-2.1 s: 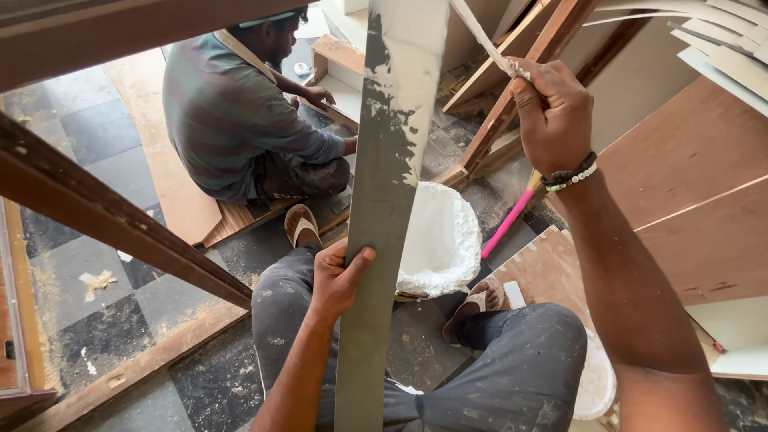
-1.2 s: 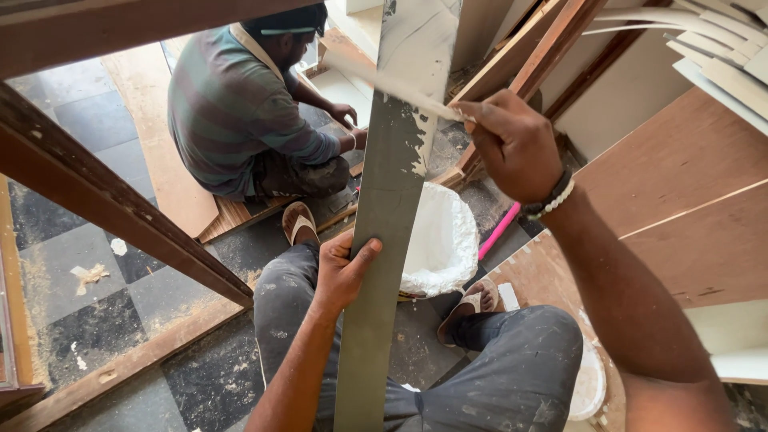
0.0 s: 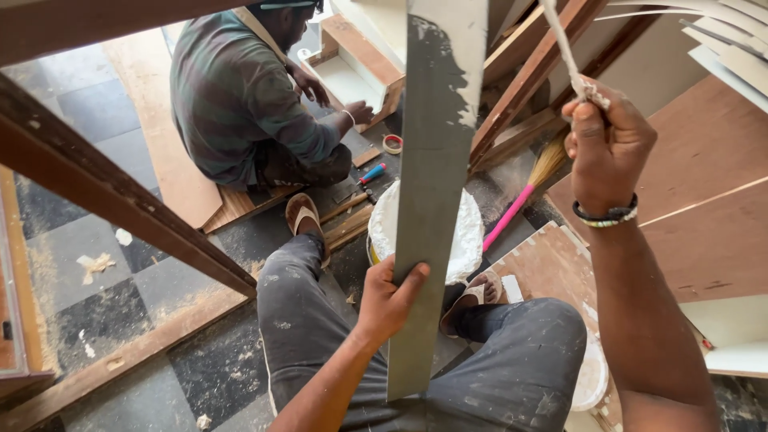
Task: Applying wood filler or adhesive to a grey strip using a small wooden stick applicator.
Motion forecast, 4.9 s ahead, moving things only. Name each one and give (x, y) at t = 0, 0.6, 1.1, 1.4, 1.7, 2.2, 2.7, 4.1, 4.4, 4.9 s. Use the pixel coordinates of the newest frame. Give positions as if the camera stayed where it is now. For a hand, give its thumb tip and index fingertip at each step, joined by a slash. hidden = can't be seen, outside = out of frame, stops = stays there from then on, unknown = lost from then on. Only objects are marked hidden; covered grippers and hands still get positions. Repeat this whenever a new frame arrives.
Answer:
long grey laminate strip: (432, 180) (421, 167) (422, 167) (418, 169) (420, 170) (409, 175) (408, 171) (408, 174) (408, 174) (409, 169)
thin wooden applicator stick: (564, 46) outside (440, 47) (435, 94) (452, 116) (484, 39) (400, 110) (433, 101) (441, 120) (471, 64)
left hand: (424, 267)/(427, 263) (416, 263)/(420, 261) (418, 262)/(421, 261) (414, 259)/(420, 258) (418, 262)/(424, 261) (407, 259)/(412, 257) (406, 257)/(409, 257) (413, 265)/(416, 267) stops
right hand: (585, 102)/(583, 81) (571, 11)/outside (514, 79)/(503, 71) (507, 120)/(497, 105) (514, 154)/(503, 133) (548, 84)/(539, 69) (471, 127)/(461, 113) (492, 134)/(485, 118) (501, 152)/(492, 137) (535, 107)/(526, 93)

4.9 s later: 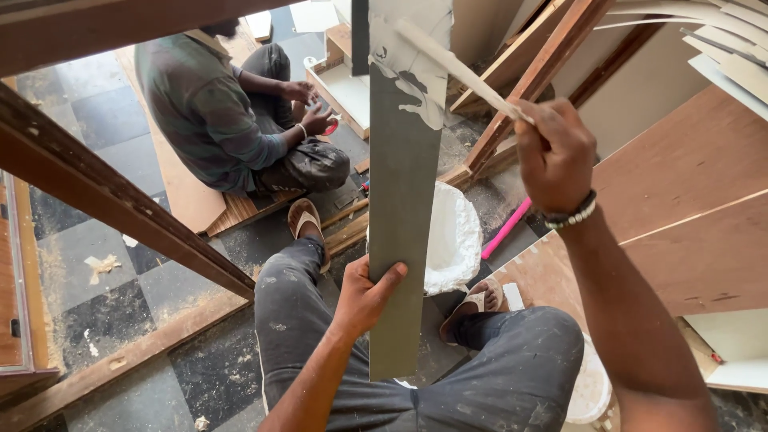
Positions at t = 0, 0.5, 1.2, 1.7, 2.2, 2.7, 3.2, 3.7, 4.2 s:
long grey laminate strip: (403, 174) (405, 172) (404, 170) (392, 190) (351, 154) (366, 148) (385, 173) (384, 171) (378, 164)
thin wooden applicator stick: (462, 72) (418, 114) (438, 113) (457, 245) (464, 248) (471, 250) (477, 253) (495, 216) (489, 213)
left hand: (402, 266)/(404, 270) (402, 263)/(404, 267) (401, 261)/(404, 263) (388, 261)/(387, 260) (380, 262)/(374, 263) (383, 257)/(381, 257) (384, 256)/(383, 256) (385, 257)/(383, 260) (390, 261)/(383, 264)
right hand: (525, 115)/(516, 101) (489, 132)/(478, 117) (490, 158)/(482, 172) (487, 274)/(480, 268) (436, 248)/(438, 248) (435, 254)/(435, 253) (502, 276)/(506, 270) (511, 252)/(512, 250) (514, 248)/(499, 251)

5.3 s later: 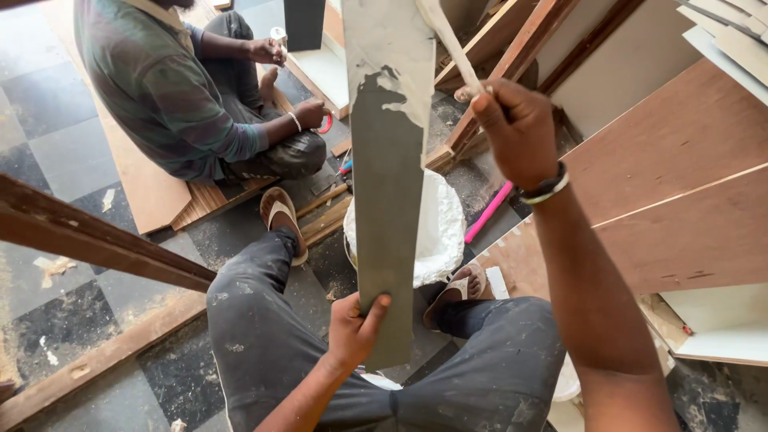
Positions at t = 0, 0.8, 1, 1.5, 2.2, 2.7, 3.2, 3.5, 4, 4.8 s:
long grey laminate strip: (390, 162) (388, 177) (387, 177) (380, 176) (378, 164) (427, 171) (436, 174) (436, 175) (440, 170) (426, 155)
thin wooden applicator stick: (450, 42) (500, 114) (515, 87) (415, 145) (501, 174) (517, 40) (559, 64) (537, 60) (461, 77) (583, 38)
left hand: (386, 295)/(387, 303) (389, 291)/(390, 297) (389, 288)/(392, 294) (391, 293)/(391, 303) (380, 285)/(383, 296) (383, 292)/(383, 291) (390, 294)/(386, 296) (390, 294)/(388, 294) (398, 300)/(394, 295) (404, 285)/(405, 284)
right hand: (479, 97)/(469, 109) (520, 170)/(510, 170) (535, 147)/(503, 162) (447, 179)/(433, 206) (530, 228)/(509, 232) (549, 77)/(541, 51) (591, 121)/(581, 102) (571, 120)/(563, 100) (511, 142)/(507, 125) (564, 100)/(539, 93)

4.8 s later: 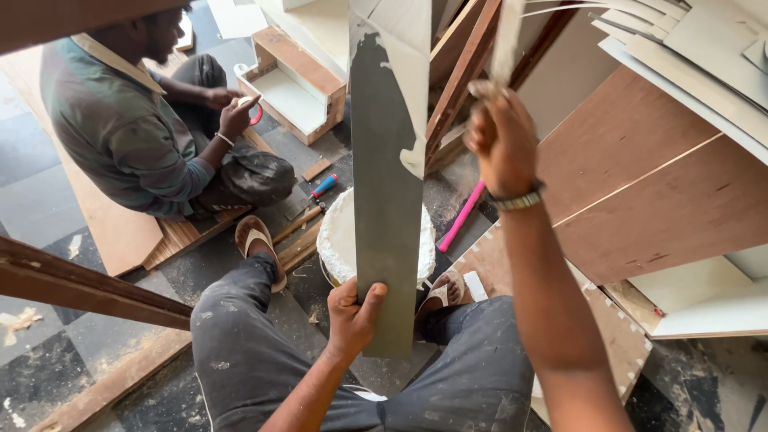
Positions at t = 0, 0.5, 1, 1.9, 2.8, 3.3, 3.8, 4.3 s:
long grey laminate strip: (388, 162) (388, 163) (383, 165) (373, 161) (371, 162) (383, 148) (364, 134) (352, 128)
thin wooden applicator stick: (506, 42) (433, 27) (417, 77) (439, 20) (438, 136) outside outside (345, 31)
left hand: (383, 285)/(385, 286) (382, 285)/(387, 289) (378, 278)/(382, 283) (379, 270)/(382, 273) (378, 268)/(386, 275) (398, 302)/(405, 300) (379, 270)/(382, 269) (373, 256)/(375, 258)
right hand: (500, 98)/(479, 94) (430, 64)/(410, 55) (454, 128)/(451, 111) (479, 48)/(472, 34) (489, 178)/(482, 166) (492, 18)/(480, 10) (460, 19)/(448, 14) (424, 75)/(416, 75)

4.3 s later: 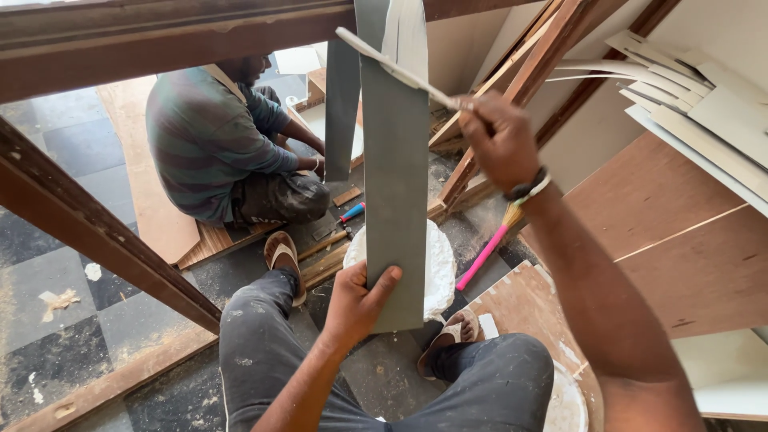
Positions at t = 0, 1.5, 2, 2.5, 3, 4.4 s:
long grey laminate strip: (395, 154) (404, 180) (403, 198) (404, 191) (393, 188) (376, 167)
thin wooden applicator stick: (402, 72) (395, 132) (445, 230) (450, 91) (398, 126) (431, 180)
left hand: (397, 270)/(399, 273) (384, 323)/(388, 323) (384, 327)/(387, 328) (391, 326)/(392, 324) (395, 327)/(396, 324) (375, 274)/(376, 276)
right hand: (465, 116)/(457, 115) (443, 160)/(438, 152) (495, 241)/(490, 233) (478, 129)/(476, 114) (455, 163)/(450, 157) (475, 220)/(476, 226)

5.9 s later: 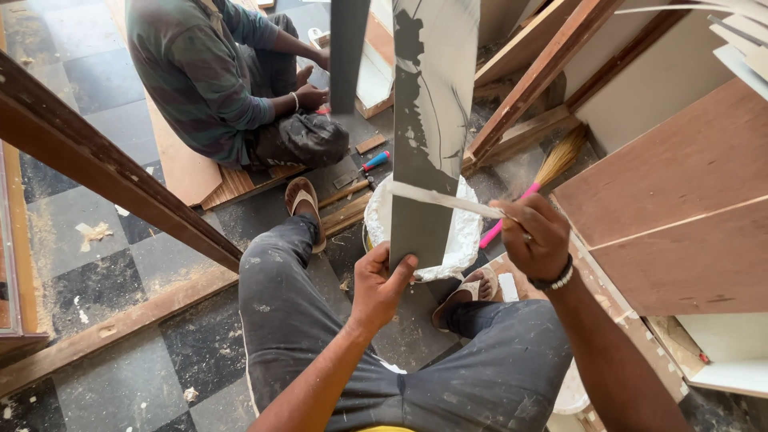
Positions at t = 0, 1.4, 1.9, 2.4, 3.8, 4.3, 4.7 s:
long grey laminate strip: (430, 126) (414, 114) (415, 104) (410, 100) (456, 135) (455, 146) (431, 127)
thin wooden applicator stick: (450, 202) (438, 164) (433, 19) (400, 90) hidden hidden hidden
left hand: (414, 258)/(415, 254) (409, 225)/(408, 224) (410, 227)/(408, 226) (407, 229)/(405, 226) (426, 212)/(426, 212) (440, 222)/(438, 219) (423, 207)/(419, 202)
right hand: (506, 211)/(496, 198) (503, 166)/(493, 163) (504, 61)/(494, 57) (465, 121)/(460, 111) unknown

